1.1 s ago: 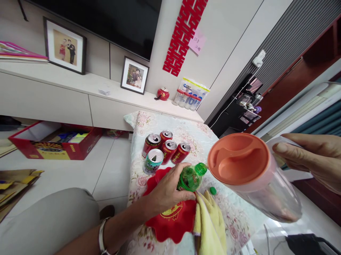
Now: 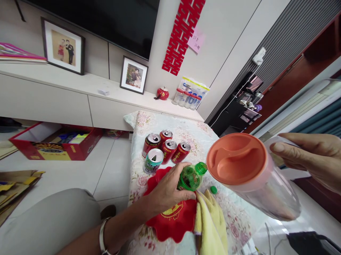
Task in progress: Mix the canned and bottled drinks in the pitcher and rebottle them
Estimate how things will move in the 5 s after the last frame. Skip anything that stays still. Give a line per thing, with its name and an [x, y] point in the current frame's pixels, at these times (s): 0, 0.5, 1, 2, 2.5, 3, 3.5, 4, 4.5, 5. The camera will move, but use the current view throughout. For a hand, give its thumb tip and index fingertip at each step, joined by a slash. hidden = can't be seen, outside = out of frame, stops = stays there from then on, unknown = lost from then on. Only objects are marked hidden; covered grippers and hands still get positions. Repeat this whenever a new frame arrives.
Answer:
clear pitcher with orange lid: hidden hidden [240, 169] [226, 153] [234, 158] stops
green bottle cap: [213, 190] [213, 190] [213, 190] [213, 190] [213, 190] [218, 189] [224, 173] [211, 172] [210, 173] [206, 170]
left hand: [194, 196]/[192, 168] [195, 195]/[192, 168] [195, 196]/[191, 167] [194, 193]/[190, 169] [197, 195]/[191, 171] [200, 194]/[192, 171] [198, 192]/[192, 175] stops

